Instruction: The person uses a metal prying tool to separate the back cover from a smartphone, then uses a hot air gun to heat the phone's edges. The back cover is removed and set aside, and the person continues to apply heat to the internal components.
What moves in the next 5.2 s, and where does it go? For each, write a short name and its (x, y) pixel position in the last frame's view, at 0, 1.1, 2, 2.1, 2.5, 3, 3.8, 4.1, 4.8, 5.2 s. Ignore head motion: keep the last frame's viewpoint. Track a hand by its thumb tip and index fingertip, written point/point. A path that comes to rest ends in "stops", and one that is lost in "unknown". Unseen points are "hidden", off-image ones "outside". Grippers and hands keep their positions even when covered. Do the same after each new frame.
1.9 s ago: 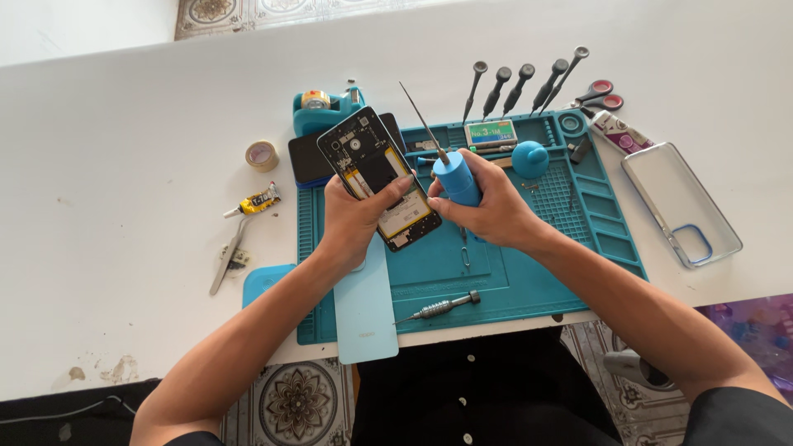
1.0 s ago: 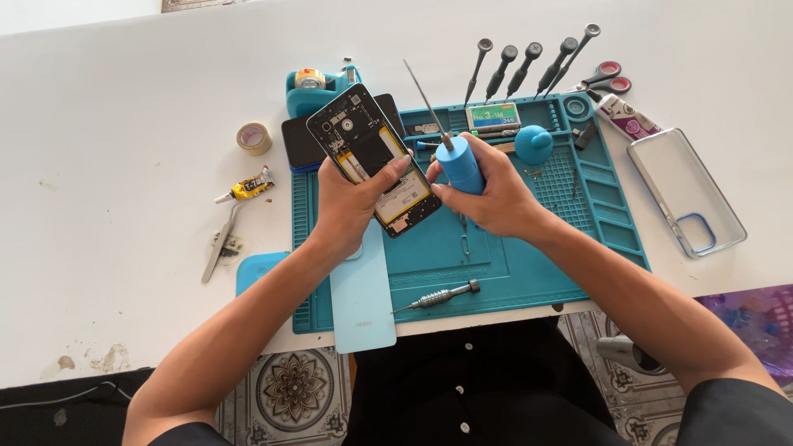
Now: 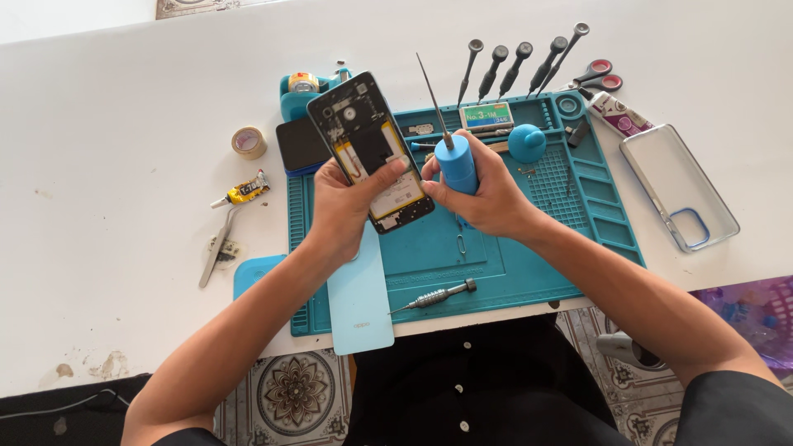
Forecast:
opened smartphone with exposed internals: (369, 152) (385, 153) (328, 119) (312, 111) (285, 101) (285, 97) (289, 101) (291, 101) (289, 93) (334, 118)
blue electric tool with long metal shaft: (457, 165) (457, 162) (440, 166) (433, 171) (427, 181) (427, 184) (428, 184) (426, 184) (430, 182) (449, 161)
left hand: (400, 169)/(393, 157) (412, 178)/(391, 144) (359, 134)/(332, 107) (344, 124)/(315, 100) (325, 113)/(284, 93) (328, 114)/(287, 93) (332, 116)/(290, 94) (331, 118)/(291, 94) (336, 116)/(294, 90) (360, 129)/(341, 100)
right hand: (426, 187)/(435, 165) (433, 191)/(438, 169) (432, 186)/(431, 159) (429, 194)/(428, 164) (425, 201)/(433, 175) (422, 202)/(432, 179) (423, 204)/(433, 178) (422, 203)/(432, 179) (426, 198)/(436, 176) (438, 182)/(439, 152)

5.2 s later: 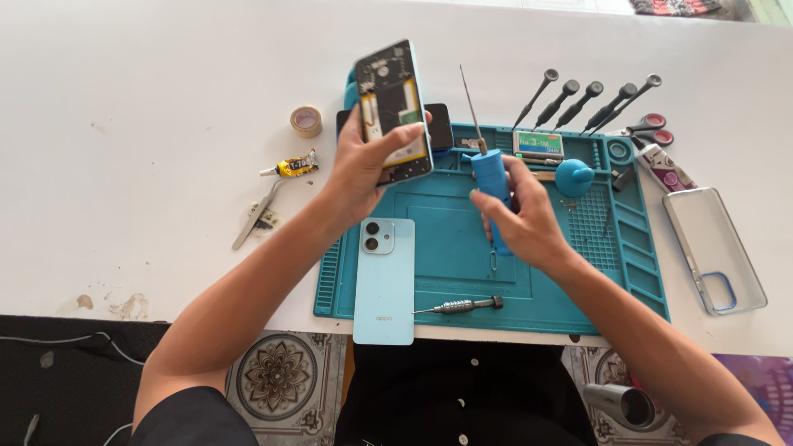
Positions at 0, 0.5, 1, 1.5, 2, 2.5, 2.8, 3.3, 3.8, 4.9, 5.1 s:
opened smartphone with exposed internals: (393, 114) (405, 128) (370, 112) (365, 103) (360, 96) (361, 97) (367, 97) (383, 114) (396, 131) (361, 112) (357, 108)
blue electric tool with long metal shaft: (491, 178) (485, 182) (463, 202) (464, 199) (461, 202) (461, 203) (459, 205) (475, 187) (482, 179) (448, 201) (446, 202)
left hand: (417, 130)/(402, 98) (427, 146)/(410, 120) (405, 125)/(373, 104) (401, 119)/(370, 97) (400, 116)/(362, 86) (398, 115)/(361, 87) (407, 118)/(368, 87) (412, 126)/(388, 101) (418, 143)/(409, 121) (398, 123)/(376, 93) (395, 120)/(370, 90)
right hand: (475, 197)/(482, 168) (475, 201)/(477, 166) (456, 211)/(461, 207) (455, 210)/(466, 203) (453, 213)/(464, 207) (452, 216)/(463, 208) (449, 218)/(462, 210) (458, 213)/(473, 174) (486, 182)/(473, 160) (453, 209)/(440, 193) (452, 211)/(440, 193)

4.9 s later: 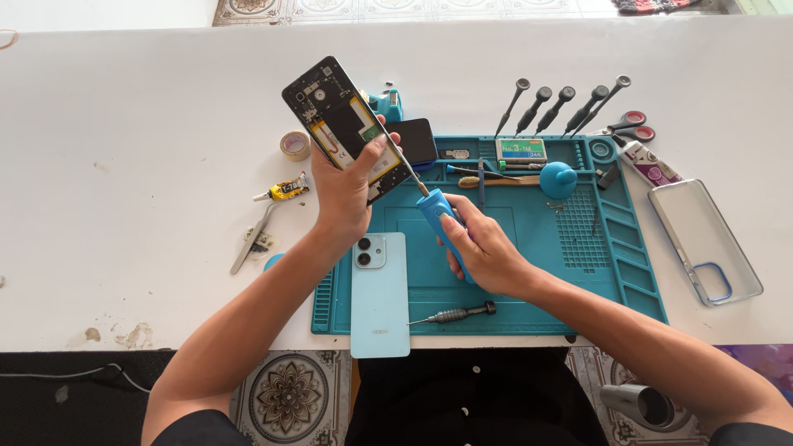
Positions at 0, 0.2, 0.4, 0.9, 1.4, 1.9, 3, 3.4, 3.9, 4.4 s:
right hand: (444, 219)/(432, 204) (443, 221)/(432, 204) (443, 221)/(432, 204) (443, 220)/(432, 204) (444, 219)/(438, 201) (445, 220)/(443, 197) (444, 217)/(444, 190) stops

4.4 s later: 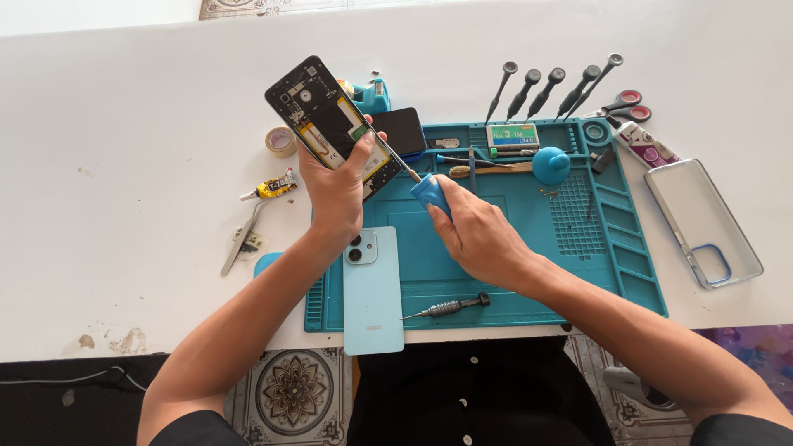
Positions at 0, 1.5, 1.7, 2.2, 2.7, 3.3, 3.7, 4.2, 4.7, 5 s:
opened smartphone with exposed internals: (333, 131) (353, 123) (344, 121) (339, 121) (336, 121) (342, 122) (345, 125) (346, 127) (337, 121) (335, 121)
blue electric tool with long metal shaft: (432, 197) (464, 184) (457, 187) (448, 192) stops
left hand: (369, 136)/(341, 113) (367, 120)/(367, 108) (364, 115)/(358, 104) (342, 108)/(343, 102) (343, 107)/(343, 104) (347, 110)/(348, 104) (353, 112)/(354, 104) (355, 114)/(354, 107) (348, 110)/(344, 101) (349, 110)/(345, 101)
right hand: (429, 209)/(435, 181) (468, 201)/(459, 182) (457, 201)/(451, 182) (448, 205)/(448, 185) (450, 203)/(449, 183) (447, 203)/(448, 180) (448, 202)/(450, 182) (448, 201)/(448, 185) stops

